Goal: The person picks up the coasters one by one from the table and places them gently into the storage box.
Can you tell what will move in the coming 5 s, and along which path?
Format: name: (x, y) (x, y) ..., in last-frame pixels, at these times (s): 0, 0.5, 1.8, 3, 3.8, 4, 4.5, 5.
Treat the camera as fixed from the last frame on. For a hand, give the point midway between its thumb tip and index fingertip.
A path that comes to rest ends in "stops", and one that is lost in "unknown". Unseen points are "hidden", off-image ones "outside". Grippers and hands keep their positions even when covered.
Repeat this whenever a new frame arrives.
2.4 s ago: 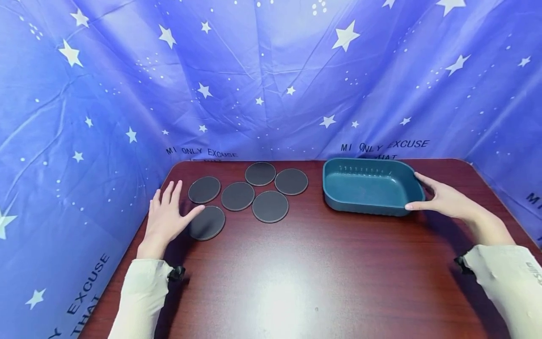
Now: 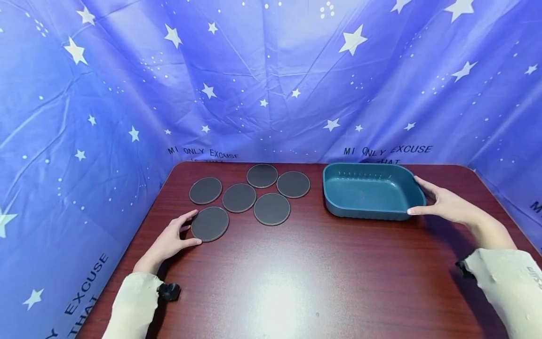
round black coaster: (209, 224) (212, 223) (217, 223) (216, 221) (225, 214) (227, 213) (233, 212) (237, 212)
teal storage box: (373, 191) (373, 191) (371, 192) (364, 192) stops
left hand: (201, 227) (205, 226) (210, 222) (202, 220) (212, 213) (214, 212) (218, 211) (223, 211)

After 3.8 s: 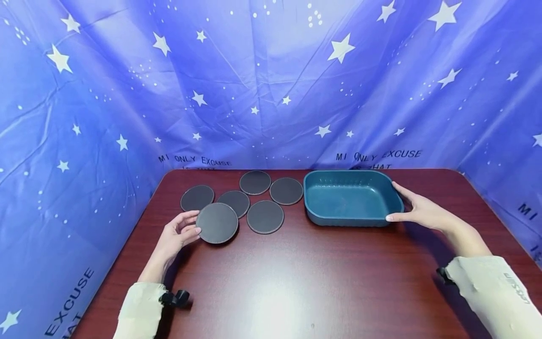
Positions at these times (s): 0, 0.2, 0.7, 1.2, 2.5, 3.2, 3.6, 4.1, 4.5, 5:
round black coaster: (217, 223) (219, 222) (224, 221) (230, 221) (249, 210) (267, 201) (272, 199) (280, 199) (287, 196) (297, 193)
left hand: (203, 222) (205, 221) (210, 220) (215, 220) (234, 208) (252, 199) (257, 197) (265, 195) (273, 193) (283, 189)

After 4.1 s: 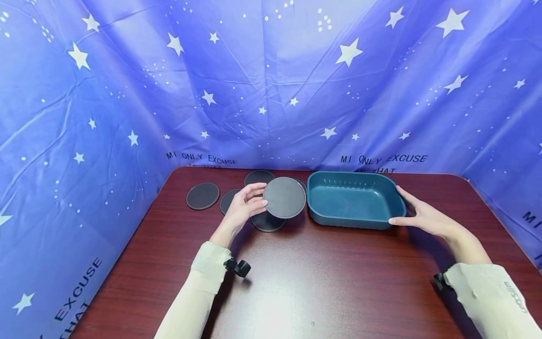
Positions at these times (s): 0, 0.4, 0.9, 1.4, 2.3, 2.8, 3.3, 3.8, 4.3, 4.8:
round black coaster: (285, 198) (291, 195) (301, 193) (307, 189) (321, 187) (334, 187) (348, 191) (364, 192) (364, 201) (358, 203)
left hand: (270, 194) (277, 192) (288, 189) (294, 186) (308, 183) (319, 182) (335, 186) (352, 186) (354, 194) (352, 191)

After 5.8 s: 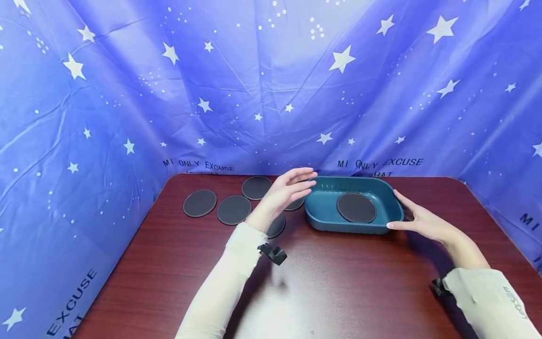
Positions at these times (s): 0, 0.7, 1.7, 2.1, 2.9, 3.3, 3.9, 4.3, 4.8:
left hand: (315, 177) (248, 177) (188, 193) (180, 197) (191, 203) (196, 205) (190, 202) (187, 204) (184, 203)

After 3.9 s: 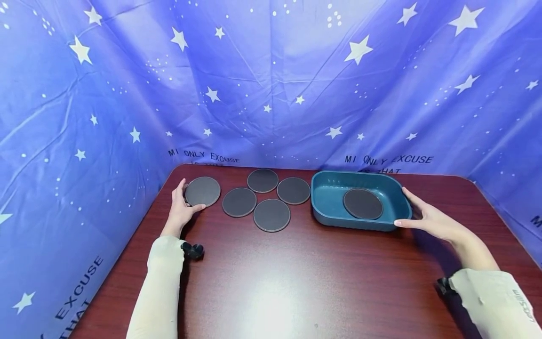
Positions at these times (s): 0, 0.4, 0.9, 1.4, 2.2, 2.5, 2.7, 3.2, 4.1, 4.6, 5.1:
round black coaster: (202, 192) (200, 189) (200, 190) (199, 189) (198, 188) (199, 188) (198, 185) (215, 176) (277, 175) (298, 176) (316, 178)
left hand: (195, 193) (192, 194) (189, 193) (188, 194) (187, 193) (187, 192) (185, 190) (202, 182) (263, 177) (284, 176) (302, 176)

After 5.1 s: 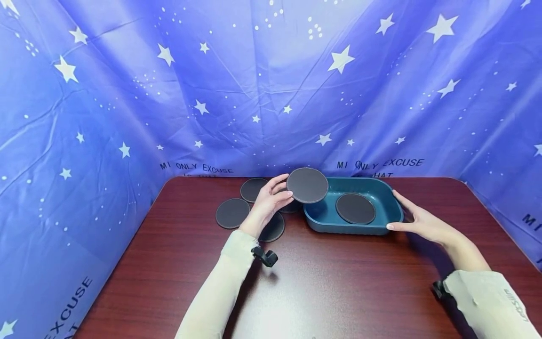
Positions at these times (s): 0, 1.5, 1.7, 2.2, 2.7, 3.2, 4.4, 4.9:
round black coaster: (307, 186) (351, 204) (354, 205) stops
left hand: (294, 184) (345, 195) (347, 197) (350, 189) (326, 183) (261, 184) (219, 208) (227, 213)

